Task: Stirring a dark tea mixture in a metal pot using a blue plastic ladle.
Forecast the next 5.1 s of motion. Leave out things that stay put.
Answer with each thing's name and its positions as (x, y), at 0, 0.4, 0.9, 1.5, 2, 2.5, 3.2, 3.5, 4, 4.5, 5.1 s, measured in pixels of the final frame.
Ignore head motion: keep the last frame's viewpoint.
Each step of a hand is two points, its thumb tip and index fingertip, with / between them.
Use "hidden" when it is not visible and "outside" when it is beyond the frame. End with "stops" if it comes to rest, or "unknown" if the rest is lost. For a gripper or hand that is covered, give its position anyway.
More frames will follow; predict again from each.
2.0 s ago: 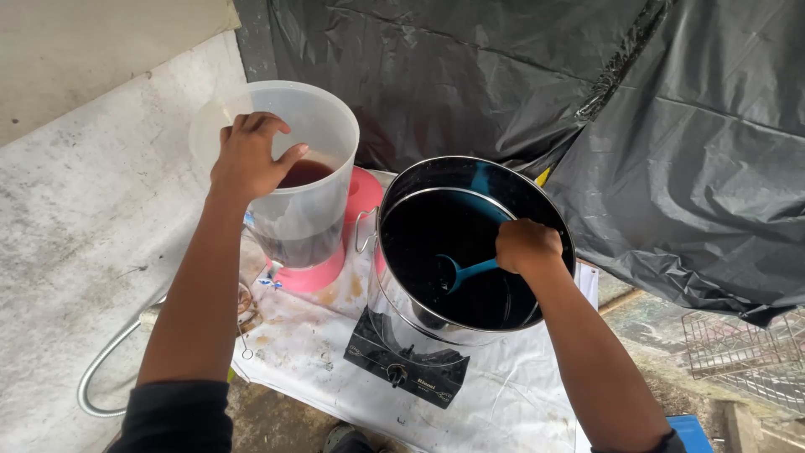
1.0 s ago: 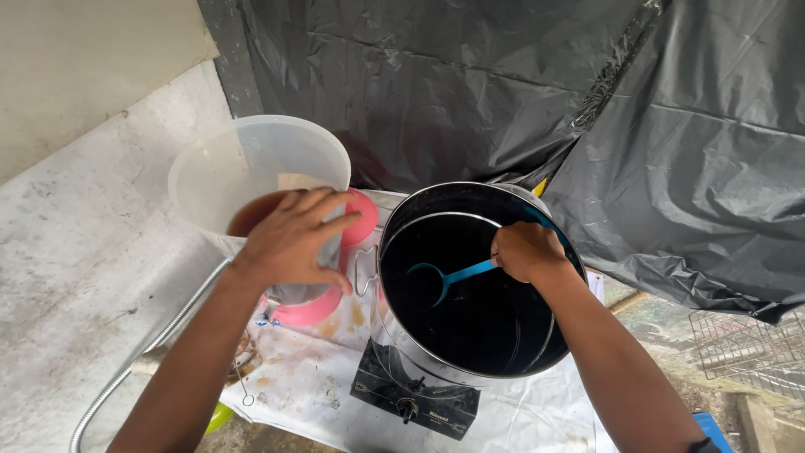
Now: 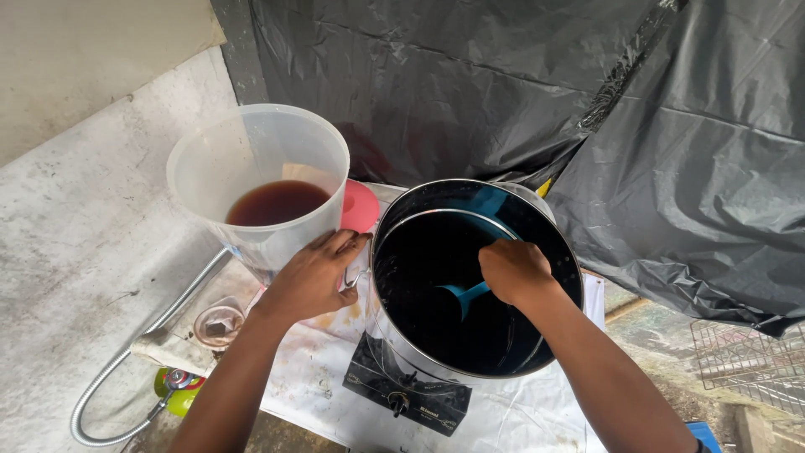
blue plastic ladle: (470, 294) (463, 301) (450, 299) (447, 296) (443, 295) (424, 290) (465, 280) (469, 298) (453, 316) (446, 302) (481, 286)
left hand: (350, 292)/(370, 240) (341, 284)/(364, 237) (342, 282)/(335, 233) (337, 234)/(335, 217) (349, 243)/(345, 246) (347, 246)/(332, 247) stops
right hand: (498, 276)/(501, 284) (487, 290)/(496, 293) (486, 287)/(493, 293) (486, 277)/(490, 288) (479, 279)/(481, 290) (457, 277)/(465, 274) (510, 278)/(519, 282) (513, 288)/(521, 298) (486, 307)/(501, 305) (488, 293)/(485, 287) (526, 289)/(526, 293)

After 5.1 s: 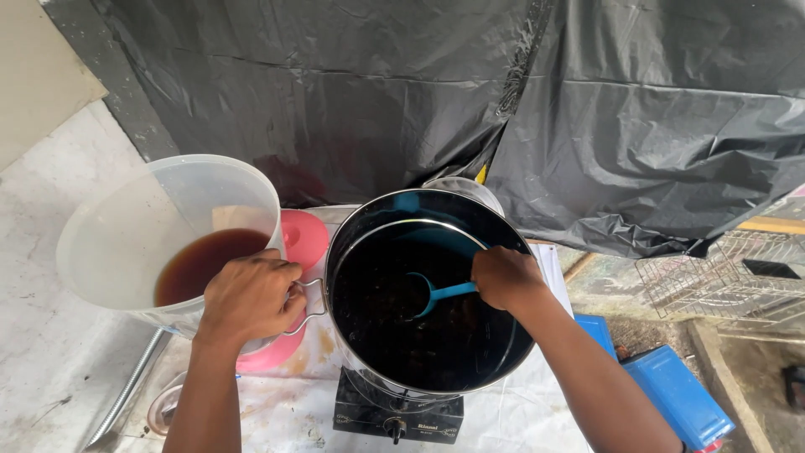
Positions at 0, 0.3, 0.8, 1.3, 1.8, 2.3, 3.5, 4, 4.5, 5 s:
blue plastic ladle: (443, 293) (449, 304) (427, 321) (418, 309) (420, 308) (419, 307) (437, 288) (445, 305) (438, 319) (438, 312)
right hand: (486, 284)/(487, 288) (483, 293)/(486, 302) (447, 303)/(447, 305) (440, 281)/(436, 268) (441, 285)/(433, 263) (436, 284)/(431, 265) (474, 267)/(472, 271) (474, 289)/(471, 294) (461, 291)/(459, 304) (453, 289)/(455, 291)

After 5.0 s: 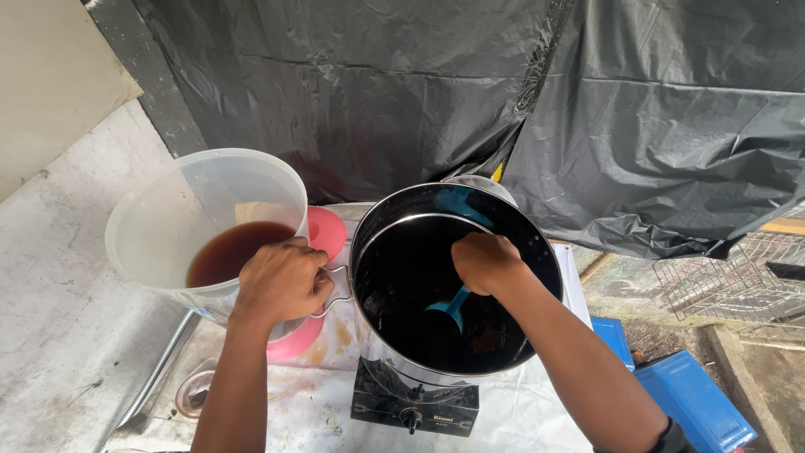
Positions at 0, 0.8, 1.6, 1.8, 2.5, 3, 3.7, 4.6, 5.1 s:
blue plastic ladle: (458, 301) (455, 297) (459, 300) (455, 297) (454, 284) (453, 286) (456, 294) (425, 312) (436, 283)
right hand: (473, 279)/(475, 281) (472, 275)/(474, 269) (475, 280)/(480, 275) (468, 281)/(472, 275) (477, 272)/(478, 269) (477, 270)/(478, 268) (478, 279)/(483, 270) (447, 289)/(444, 292) (469, 271)/(471, 266)

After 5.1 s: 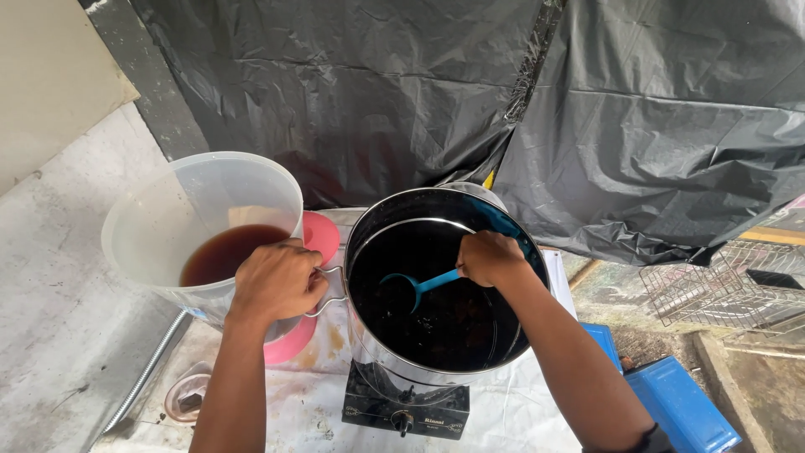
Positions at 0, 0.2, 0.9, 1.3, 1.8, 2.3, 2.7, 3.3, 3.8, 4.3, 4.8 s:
blue plastic ladle: (429, 284) (440, 285) (453, 318) (439, 332) (419, 316) (436, 287) (461, 297) (440, 329) (415, 294) (446, 282) (466, 308)
right hand: (461, 274)/(463, 269) (471, 276)/(478, 269) (470, 302)/(475, 299) (459, 312)/(460, 312) (446, 290)/(441, 291) (468, 275)/(473, 271) (486, 283)/(489, 285) (453, 309)/(455, 306) (443, 273)/(440, 271) (473, 272)/(476, 271) (482, 300)/(487, 300)

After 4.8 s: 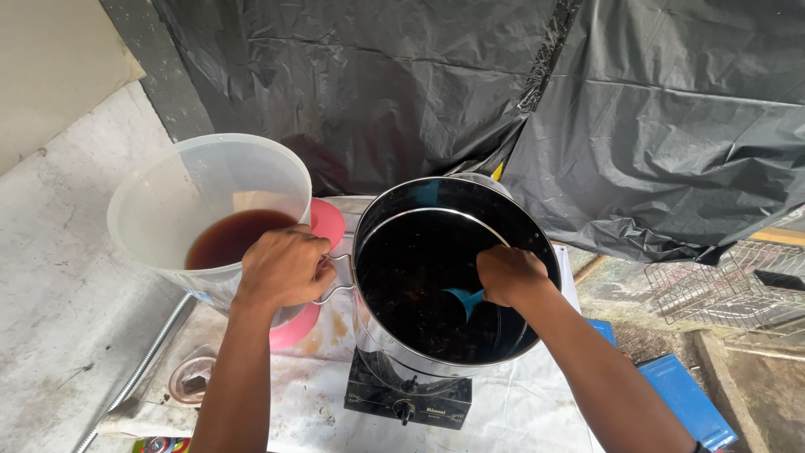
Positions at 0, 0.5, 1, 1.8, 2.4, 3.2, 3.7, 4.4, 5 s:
blue plastic ladle: (473, 299) (455, 322) (430, 288) (462, 311) (435, 319) (449, 276) (474, 294) (460, 317) (428, 289)
right hand: (490, 293)/(495, 293) (477, 310)/(477, 309) (456, 268)/(453, 264) (481, 295)/(483, 291) (451, 300)/(446, 297) (477, 268)/(474, 263) (492, 290)/(498, 292) (473, 301)/(476, 299) (454, 274)/(454, 275)

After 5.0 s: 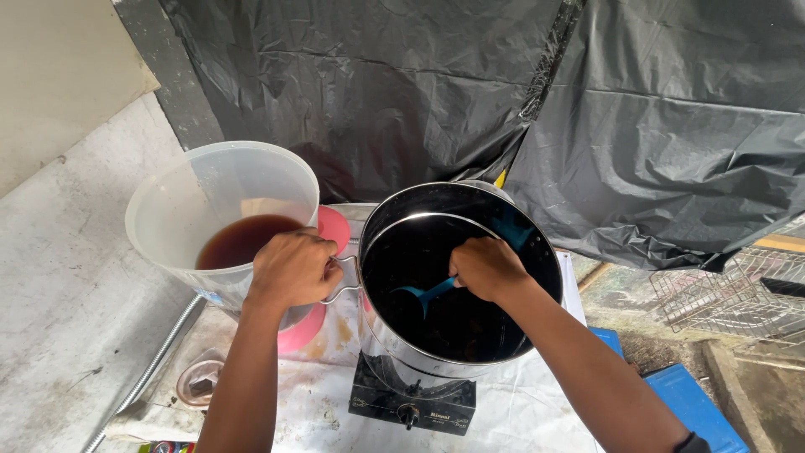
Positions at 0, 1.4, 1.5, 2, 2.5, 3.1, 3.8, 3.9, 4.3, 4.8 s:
blue plastic ladle: (431, 292) (479, 317) (479, 322) (447, 332) (434, 305) (462, 284) (483, 317) (481, 327) (454, 333) (422, 299)
right hand: (457, 277)/(457, 278) (494, 303)/(498, 308) (495, 307)/(499, 309) (466, 315)/(464, 310) (465, 285)/(459, 280) (494, 281)/(498, 281) (517, 306)/(512, 315) (511, 312)/(510, 318) (474, 318)/(477, 316) (447, 279)/(451, 281)

